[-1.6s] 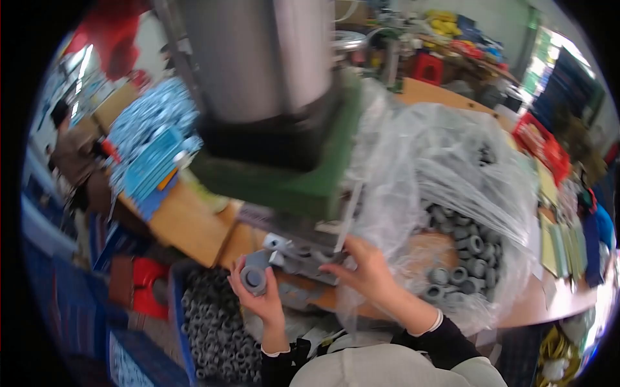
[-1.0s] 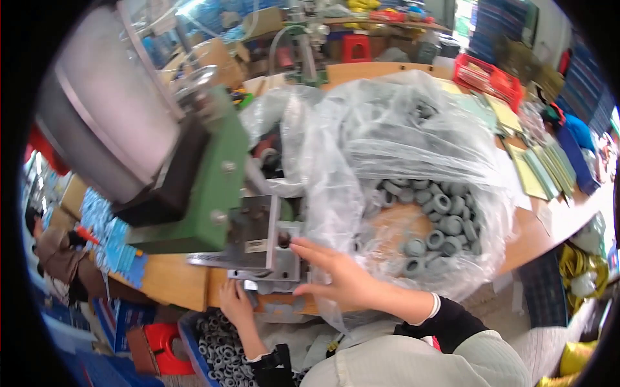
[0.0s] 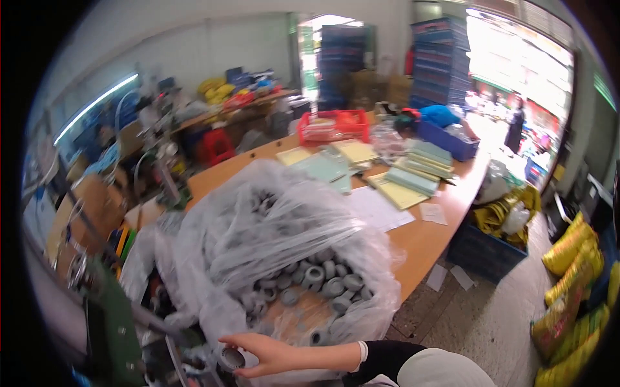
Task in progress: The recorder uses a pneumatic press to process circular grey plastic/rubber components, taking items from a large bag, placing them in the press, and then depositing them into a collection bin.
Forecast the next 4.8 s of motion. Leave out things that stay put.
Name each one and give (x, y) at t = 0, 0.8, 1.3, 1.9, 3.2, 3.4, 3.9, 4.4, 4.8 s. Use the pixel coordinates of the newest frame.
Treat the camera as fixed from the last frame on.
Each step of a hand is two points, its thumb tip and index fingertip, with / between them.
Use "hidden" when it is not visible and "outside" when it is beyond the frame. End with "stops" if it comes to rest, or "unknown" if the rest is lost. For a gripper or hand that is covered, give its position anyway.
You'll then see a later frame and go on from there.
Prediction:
grey rubber ring: (232, 357) outside outside outside hidden hidden hidden hidden hidden
grey rubber ring: (318, 337) (318, 337) (325, 336) outside outside outside hidden hidden hidden
grey rubber ring: hidden hidden hidden hidden (272, 314) (226, 375) (215, 380) (205, 383) (196, 386)
left hand: (192, 377)/(177, 386) outside outside outside (200, 369)/(183, 370) outside outside outside (198, 369)/(177, 370)
right hand: (239, 365)/(222, 333) (243, 383)/(232, 367) (330, 341)/(329, 329) outside/(197, 370) (279, 323)/(270, 301) (240, 382)/(221, 360) outside/(200, 375) (274, 284)/(275, 266) (276, 286)/(282, 267)

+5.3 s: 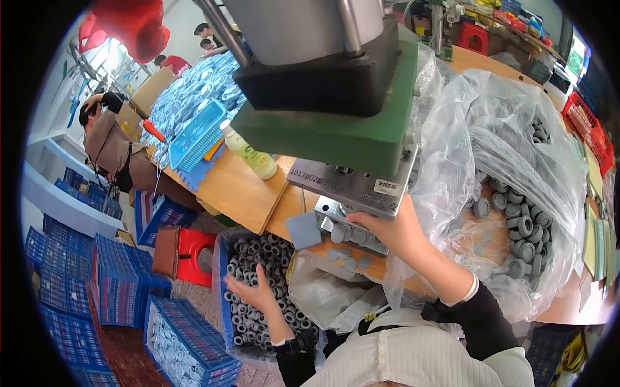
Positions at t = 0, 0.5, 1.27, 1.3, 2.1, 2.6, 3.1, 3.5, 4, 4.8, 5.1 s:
grey rubber ring: (435, 204) (354, 216) (319, 237) (306, 244) hidden hidden hidden hidden hidden hidden hidden
grey rubber ring: hidden (485, 207) (370, 224) (366, 221) hidden hidden (345, 219) hidden hidden hidden hidden
grey rubber ring: hidden hidden hidden hidden hidden (496, 199) (415, 224) hidden hidden (305, 241) hidden
grey rubber ring: hidden hidden hidden hidden hidden hidden (494, 249) (494, 249) (497, 247) (370, 221) hidden
left hand: (258, 265)/(230, 271) (309, 221)/(307, 208) (341, 222)/(316, 212) (320, 232)/(294, 225) (307, 223)/(301, 213) (318, 221)/(303, 206) (360, 212)/(338, 198) (270, 248)/(248, 245) (303, 220)/(297, 211) (317, 234)/(294, 227) (275, 247)/(250, 243)
right hand: (359, 221)/(361, 196) (479, 211)/(492, 196) (373, 243)/(383, 205) (365, 240)/(376, 205) (356, 226)/(363, 200) (490, 209)/(498, 196) (415, 238)/(428, 209) (354, 223)/(357, 202) (488, 250)/(498, 231) (371, 231)/(380, 198) (358, 223)/(362, 201)

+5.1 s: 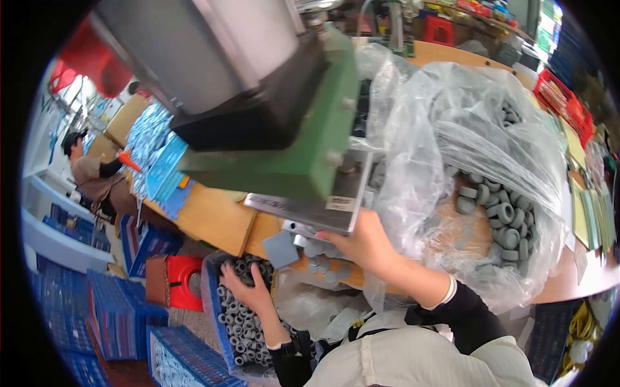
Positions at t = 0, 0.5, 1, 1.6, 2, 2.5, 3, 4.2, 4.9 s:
grey rubber ring: hidden (475, 199) (439, 222) (315, 234) (306, 239) (297, 245) (289, 250) hidden hidden
grey rubber ring: hidden hidden hidden hidden hidden (476, 216) (327, 236) hidden hidden
grey rubber ring: hidden hidden hidden hidden hidden hidden hidden (427, 217) (315, 229)
left hand: (254, 269)/(230, 267) (279, 240)/(270, 230) (337, 209)/(313, 199) (240, 311)/(223, 316) (278, 244)/(273, 234) (322, 236)/(290, 217) (297, 242)/(275, 239) (333, 208)/(308, 194) (284, 245)/(277, 234)
right hand: (323, 238)/(324, 216) (479, 210)/(477, 191) (438, 233)/(446, 203) (335, 244)/(338, 218) (358, 240)/(361, 217) (467, 227)/(473, 202) (334, 246)/(336, 217) (424, 241)/(428, 212) (369, 232)/(369, 208)

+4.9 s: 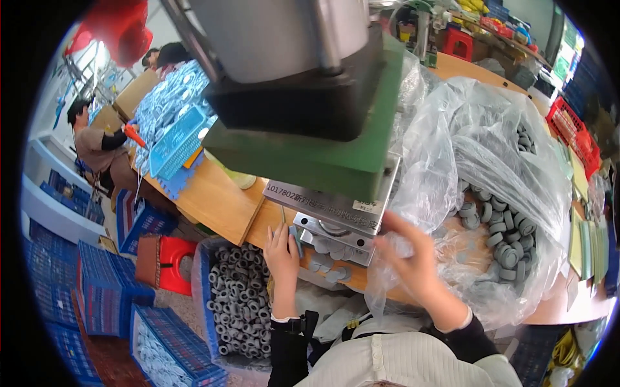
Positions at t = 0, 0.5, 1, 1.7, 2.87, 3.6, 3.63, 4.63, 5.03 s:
grey rubber ring: (334, 227) (350, 220) (281, 248) hidden hidden hidden hidden hidden hidden
grey rubber ring: hidden hidden (472, 219) (342, 228) hidden hidden hidden hidden hidden
grey rubber ring: hidden hidden hidden hidden hidden (475, 207) (474, 209) (344, 223) (344, 223)
left hand: (294, 237)/(288, 224) (371, 226)/(332, 194) (289, 238)/(261, 239) (298, 233)/(294, 222) (230, 270)/(199, 281) (288, 224)/(286, 210) (291, 226)/(286, 210) (281, 237)/(268, 223) (303, 232)/(291, 218)
right hand: (389, 238)/(393, 214) (480, 211)/(489, 201) (468, 229)/(479, 199) (367, 246)/(372, 225) (336, 235)/(342, 218) (477, 214)/(478, 207) (478, 215)/(479, 210) (380, 240)/(384, 216) (438, 240)/(442, 223)

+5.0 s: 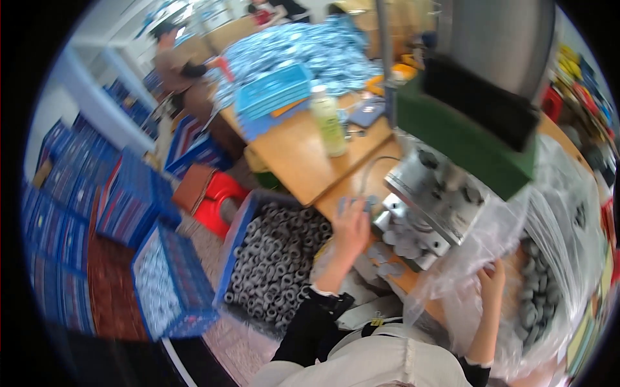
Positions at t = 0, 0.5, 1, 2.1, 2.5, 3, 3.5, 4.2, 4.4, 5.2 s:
grey rubber ring: hidden (512, 263) (421, 219) (410, 216) (283, 235) hidden hidden hidden hidden hidden
grey rubber ring: hidden hidden hidden (527, 253) (415, 222) (412, 224) (408, 225) hidden hidden hidden
left hand: (371, 217)/(365, 200) (439, 218)/(426, 200) (320, 207)/(302, 192) (434, 214)/(422, 199) (296, 230)/(264, 227) (353, 211)/(355, 201) (426, 228)/(416, 201) (280, 249)/(254, 247) (332, 222)/(325, 207) (428, 223)/(419, 198)
right hand: (478, 271)/(486, 257) (501, 275)/(522, 255) (422, 230)/(432, 213) (515, 260)/(526, 259) (423, 242)/(440, 217) (498, 257)/(511, 242) (518, 276)/(531, 262) (415, 228)/(424, 210) (428, 241)/(438, 221) (501, 282)/(508, 271)

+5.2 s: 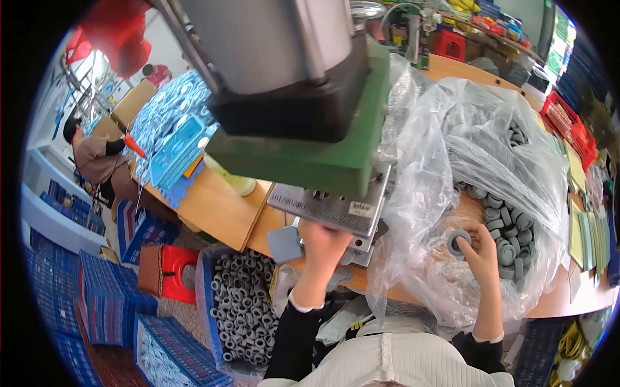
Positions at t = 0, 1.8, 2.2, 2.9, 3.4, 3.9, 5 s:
grey rubber ring: (458, 242) hidden (276, 268) hidden hidden hidden hidden
grey rubber ring: hidden (455, 237) (358, 235) hidden hidden (294, 253) hidden
grey rubber ring: hidden hidden hidden hidden (453, 220) (341, 231) (332, 237)
left hand: (350, 222)/(331, 202) (354, 211)/(336, 196) (288, 258)/(267, 255) (289, 239)/(286, 226) (325, 232)/(300, 214) (304, 246)/(282, 239) (353, 228)/(322, 205)
right hand: (459, 239)/(462, 226) (451, 250)/(461, 228) (364, 251)/(367, 218) (445, 214)/(450, 208) (449, 227)/(464, 214) (356, 241)/(363, 211) (460, 237)/(471, 212)

